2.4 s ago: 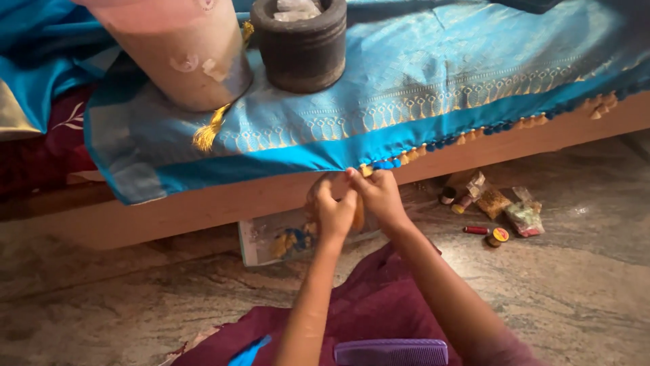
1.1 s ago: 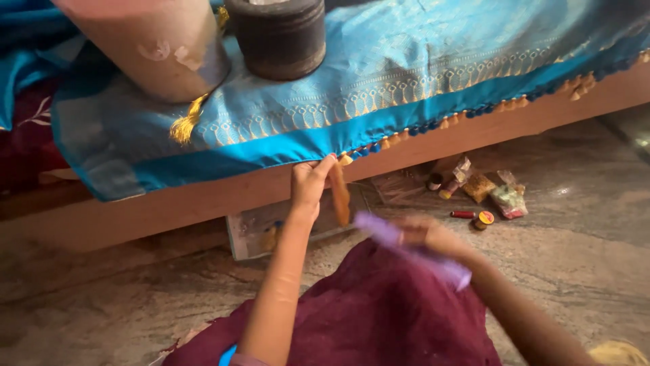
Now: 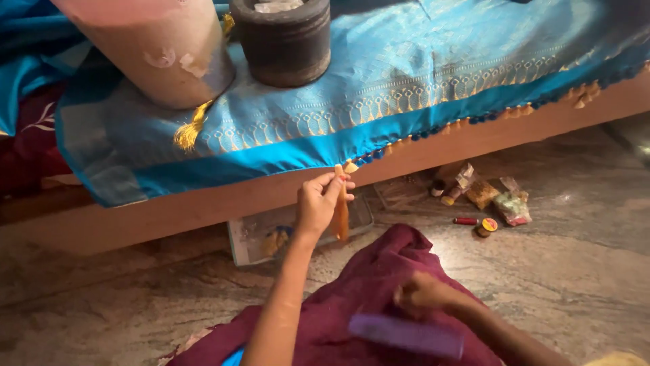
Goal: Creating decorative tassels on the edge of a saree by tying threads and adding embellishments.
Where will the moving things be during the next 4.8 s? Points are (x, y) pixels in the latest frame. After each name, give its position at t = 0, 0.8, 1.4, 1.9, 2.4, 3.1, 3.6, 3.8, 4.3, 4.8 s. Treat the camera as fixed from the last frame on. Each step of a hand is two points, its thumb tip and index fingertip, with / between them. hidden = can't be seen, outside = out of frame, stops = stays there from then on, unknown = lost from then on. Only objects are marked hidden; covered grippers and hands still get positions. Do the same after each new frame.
orange silk thread bundle: (341, 208) (346, 211) (349, 220) (346, 228) (344, 235) (338, 207) (339, 204) (337, 201) (335, 199) (326, 196)
left hand: (341, 176)/(349, 177) (330, 173)/(335, 180) (348, 177)/(351, 181) (354, 187)/(341, 178) (350, 182)/(335, 166) (336, 176)/(337, 172) (335, 172)/(334, 170) (333, 171)/(332, 167) (330, 168)/(329, 166) (321, 164)/(321, 162)
right hand: (400, 303)/(395, 301) (343, 186)/(335, 191) (352, 188)/(343, 190) (241, 108)/(227, 102) (265, 125)/(267, 121) outside/(327, 352) unknown

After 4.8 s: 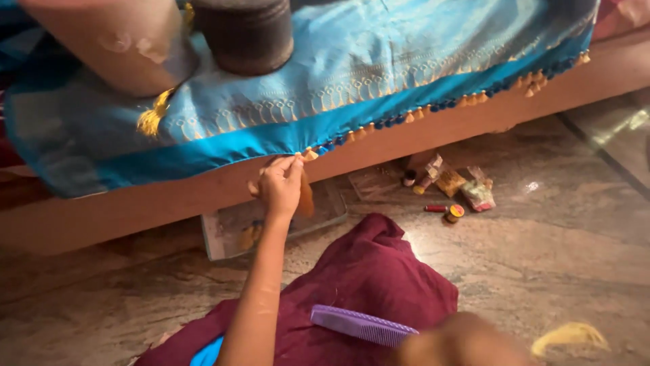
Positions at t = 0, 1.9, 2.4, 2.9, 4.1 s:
orange silk thread bundle: (306, 191) (316, 192) (321, 195) stops
left hand: (300, 160)/(300, 158) (312, 160)/(311, 158) (313, 163)/(315, 160) (317, 170)/(324, 172) (311, 174)/(318, 172)
right hand: (522, 303)/(503, 310) (502, 288)/(477, 283) (323, 164)/(322, 163) (326, 168)/(323, 165) (315, 175)/(315, 167)

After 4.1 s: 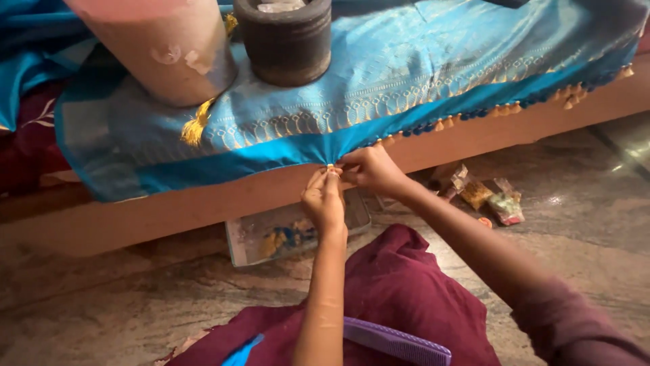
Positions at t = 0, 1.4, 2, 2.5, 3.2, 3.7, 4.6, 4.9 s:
thin gold thread strand: hidden hidden (339, 179) (340, 180) (341, 181) (358, 188) (353, 188) (338, 174)
left hand: (333, 172)/(341, 171) (332, 173)/(332, 170) (328, 173)/(330, 172) (327, 174)/(327, 170) (328, 176)/(331, 174) (331, 170)/(334, 169) stops
right hand: (338, 173)/(338, 166) (338, 162)/(335, 163) (350, 179)/(347, 169) (339, 171)/(339, 163) (357, 170)/(359, 173) (399, 214)/(400, 213) (511, 316)/(516, 320) (575, 352)/(578, 352)

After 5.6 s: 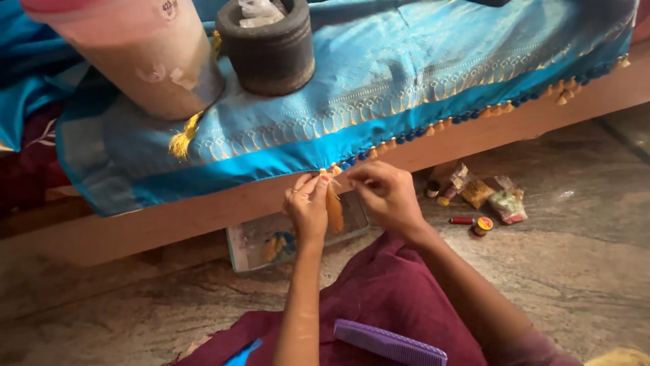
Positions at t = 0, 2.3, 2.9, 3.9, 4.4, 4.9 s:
purple comb: (390, 345) (390, 345) (390, 345) (375, 347) (401, 201) (396, 198)
left hand: (325, 180)/(322, 175) (322, 175)/(322, 173) (326, 182)/(320, 178) (320, 167)/(329, 169) stops
right hand: (354, 184)/(351, 175) (464, 334)/(461, 298) (318, 164)/(324, 174) (377, 362)/(365, 325) (382, 186)/(377, 190) (376, 187)/(373, 182)

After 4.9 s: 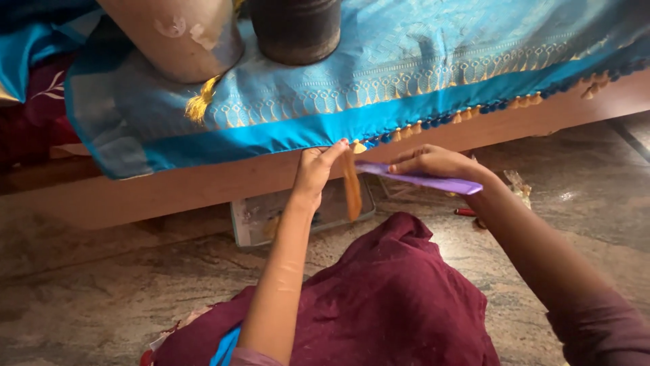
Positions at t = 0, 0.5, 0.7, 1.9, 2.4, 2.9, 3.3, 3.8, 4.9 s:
purple comb: (419, 179) (420, 192) (420, 284) (383, 301) stops
orange silk thread bundle: (351, 184) (350, 177) (345, 192) (339, 187) (342, 178) (344, 178) (344, 179) (348, 185) hidden
left hand: (343, 142)/(350, 146) (341, 144)/(350, 156) (342, 150)/(351, 155) (339, 144)/(345, 149) (336, 143)/(337, 141) (341, 143)/(343, 142) (342, 145)/(349, 148) (344, 153)/(352, 157) (335, 158)/(334, 158)
right hand: (394, 170)/(390, 165) (394, 184)/(386, 182) (409, 264)/(397, 242) (346, 158)/(337, 163) unknown

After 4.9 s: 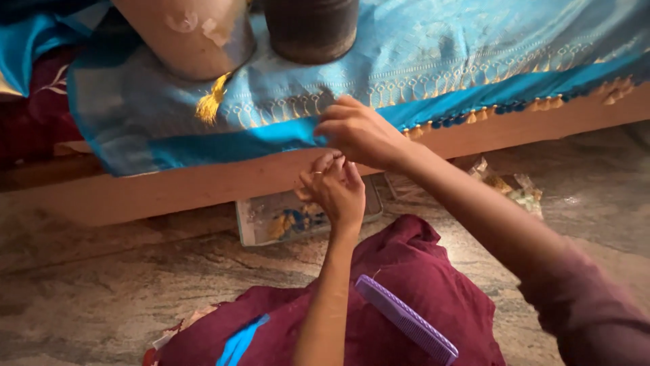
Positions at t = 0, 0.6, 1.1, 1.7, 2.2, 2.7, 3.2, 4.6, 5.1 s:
left hand: (350, 159)/(348, 160) (343, 147)/(348, 147) (340, 150)/(342, 151) (340, 156)/(337, 150) (344, 155)/(346, 153) (344, 156)/(346, 155) (345, 156)/(345, 154) (351, 156)/(347, 158) (360, 158)/(358, 144)
right hand: (333, 149)/(335, 146) (349, 152)/(349, 146) (370, 151)/(360, 145) (317, 144)/(321, 138) (352, 156)/(348, 149) (362, 148)/(354, 140) (345, 151)/(342, 146) (356, 148)/(353, 151) (356, 146)/(353, 148)

